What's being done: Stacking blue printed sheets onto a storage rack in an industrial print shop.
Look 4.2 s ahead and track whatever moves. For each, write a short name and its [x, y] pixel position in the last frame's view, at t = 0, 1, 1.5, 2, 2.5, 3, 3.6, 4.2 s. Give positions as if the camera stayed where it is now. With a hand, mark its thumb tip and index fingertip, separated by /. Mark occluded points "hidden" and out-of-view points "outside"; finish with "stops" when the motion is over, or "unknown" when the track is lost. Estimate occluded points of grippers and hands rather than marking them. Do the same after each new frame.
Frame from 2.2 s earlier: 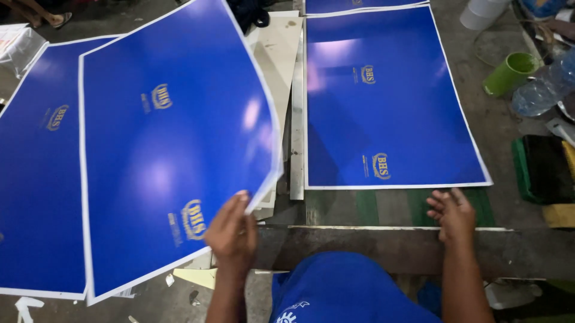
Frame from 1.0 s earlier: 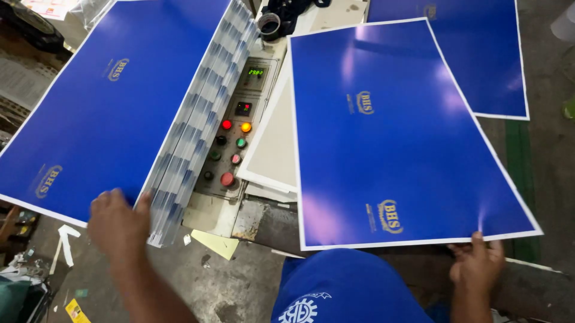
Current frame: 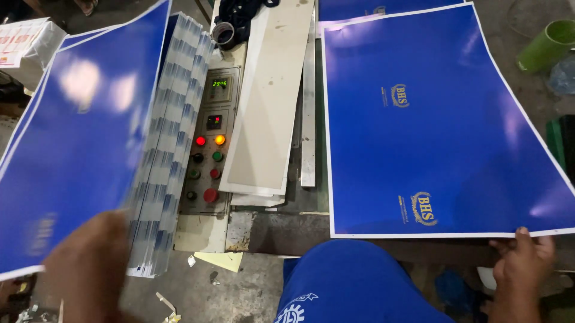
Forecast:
blue printed sheet: [431, 126] [363, 1] stops
blue printed sheet: [81, 144] [148, 181] [211, 160] [328, 139] [379, 132] [411, 126] [402, 130] [349, 29]
blue printed sheet: hidden [26, 187] [26, 187] [26, 187] [51, 160] [60, 146] [136, 162] [145, 194]
left hand: [141, 218]/[137, 222] [278, 198]/[274, 188] [370, 193]/[362, 178] [211, 195]/[203, 181] [114, 256]/[101, 261] [119, 231]/[114, 231] [247, 191]/[241, 192] [289, 198]/[286, 189]
right hand: [519, 230]/[529, 219] [447, 189]/[449, 180] [361, 214]/[356, 207] [426, 197]/[426, 195] [500, 207]/[503, 197] [520, 220]/[524, 212] [483, 218]/[489, 214] [444, 189]/[447, 180]

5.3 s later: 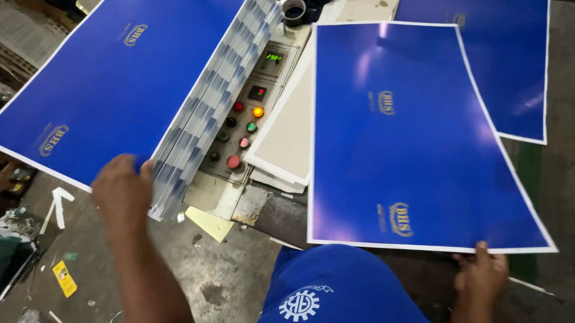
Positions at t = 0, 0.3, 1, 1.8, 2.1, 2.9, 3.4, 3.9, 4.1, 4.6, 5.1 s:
blue printed sheet: [409, 144] [442, 154] [480, 168] [471, 131] [478, 23] stops
blue printed sheet: [117, 85] [129, 84] [206, 90] [242, 122] [256, 127] [379, 137] [434, 148] [471, 164] [471, 164] [473, 159] [465, 121]
blue printed sheet: hidden hidden [123, 81] [123, 81] [123, 81] [123, 81] [107, 84] [130, 77] [131, 64] [164, 80] [218, 117]
left hand: [152, 164]/[135, 166] [140, 191]/[120, 191] [246, 156]/[239, 159] [327, 179]/[324, 172] [356, 192]/[355, 181] [304, 172]/[303, 157] [139, 187]/[112, 187] [79, 165]/[73, 176] [74, 147]/[64, 162] [167, 156]/[160, 161] [284, 173]/[283, 167]
right hand: [480, 240]/[484, 235] [523, 266]/[521, 262] [537, 300]/[538, 298] [500, 236]/[496, 235] [451, 234]/[453, 224] [441, 230]/[441, 228] [499, 261]/[504, 251] [533, 293]/[536, 287] [526, 294]/[529, 289] [501, 277]/[506, 270] [485, 228]/[486, 223]

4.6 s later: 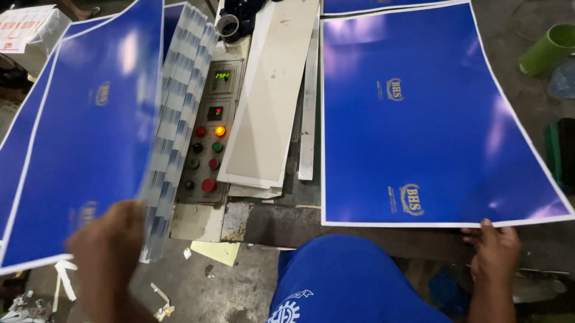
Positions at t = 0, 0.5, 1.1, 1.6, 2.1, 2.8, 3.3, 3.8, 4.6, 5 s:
blue printed sheet: [422, 121] [405, 88] [384, 8] [384, 8] [384, 8] [384, 8] [384, 8] [384, 8] hidden hidden
blue printed sheet: [90, 144] [131, 176] [189, 182] [275, 147] [331, 136] [400, 134] [395, 122] [327, 41] stops
blue printed sheet: [16, 153] [16, 153] [16, 153] [16, 153] [33, 164] [49, 146] [118, 155] [122, 170] [267, 138] [351, 116]
left hand: [125, 214]/[121, 220] [244, 194]/[243, 188] [359, 180]/[353, 178] [258, 185]/[254, 179] [109, 250]/[94, 259] [47, 238]/[43, 252] [209, 202]/[201, 207] [260, 201]/[259, 196] [294, 198]/[288, 184] [120, 221]/[96, 226]
right hand: [484, 220]/[487, 213] [457, 179]/[457, 174] [348, 218]/[345, 206] [396, 194]/[393, 193] [461, 187]/[460, 182] [530, 225]/[526, 218] [483, 212]/[485, 208] [447, 189]/[448, 180] [384, 192]/[383, 195] [445, 187]/[445, 182]

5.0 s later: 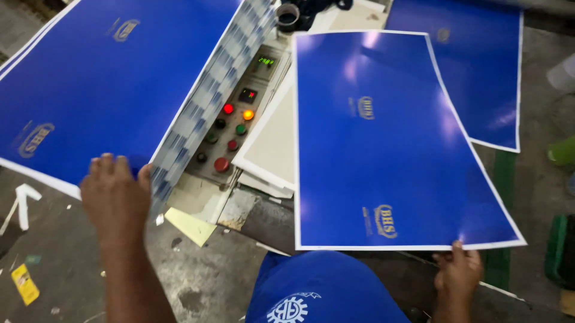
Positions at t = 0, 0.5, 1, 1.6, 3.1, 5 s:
blue printed sheet: [391, 144] [423, 156] [448, 172] [444, 156] outside outside
blue printed sheet: [112, 85] [114, 92] [189, 94] [222, 101] [354, 168] [544, 106]
left hand: [146, 167]/[122, 163] [98, 192]/[94, 205] [207, 169]/[198, 182] [260, 182]/[252, 185] [268, 188]/[269, 176] unknown
right hand: [456, 241]/[456, 236] [496, 267]/[498, 260] [507, 294]/[508, 289] [481, 272]/[483, 268] [413, 239]/[413, 233] [462, 251]/[469, 246]

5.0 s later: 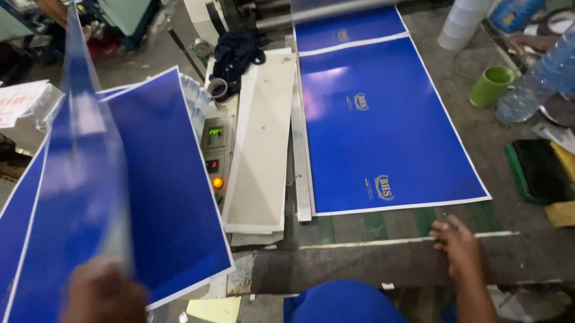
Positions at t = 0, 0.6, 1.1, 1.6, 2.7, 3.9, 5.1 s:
blue printed sheet: hidden [239, 193] [351, 150] [381, 166] [394, 164] [361, 66] [361, 66]
blue printed sheet: [166, 188] [166, 188] [119, 203] [119, 206] [101, 206] [240, 190] [404, 170]
blue printed sheet: hidden hidden hidden hidden [196, 192] [196, 192] [137, 196]
right hand: [444, 224]/[449, 216] [336, 243]/[331, 233] [426, 220]/[425, 213] [483, 240]/[480, 228] [468, 255]/[470, 246] [332, 243]/[328, 238] [492, 253]/[496, 243]

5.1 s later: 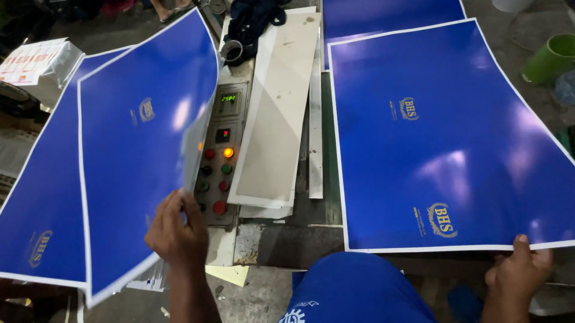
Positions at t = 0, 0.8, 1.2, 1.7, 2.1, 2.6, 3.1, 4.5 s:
blue printed sheet: [431, 144] [432, 139] [413, 107] [406, 71] stops
blue printed sheet: [144, 157] [168, 154] [168, 161] [268, 141] [347, 134] [393, 136] hidden [413, 89]
blue printed sheet: [49, 188] [49, 188] [49, 188] [49, 188] [49, 188] [84, 166] [71, 152] [161, 178]
left hand: [189, 192]/[186, 190] [239, 180]/[237, 174] [248, 184]/[244, 176] [363, 213]/[360, 199] [288, 200]/[283, 190] [142, 270]/[112, 283] [129, 263]/[117, 262] [291, 200]/[290, 191]
right hand: [518, 238]/[525, 229] [487, 233]/[494, 224] [467, 181]/[467, 175] [377, 220]/[371, 202] [432, 209]/[433, 203] [511, 214]/[509, 205] unknown

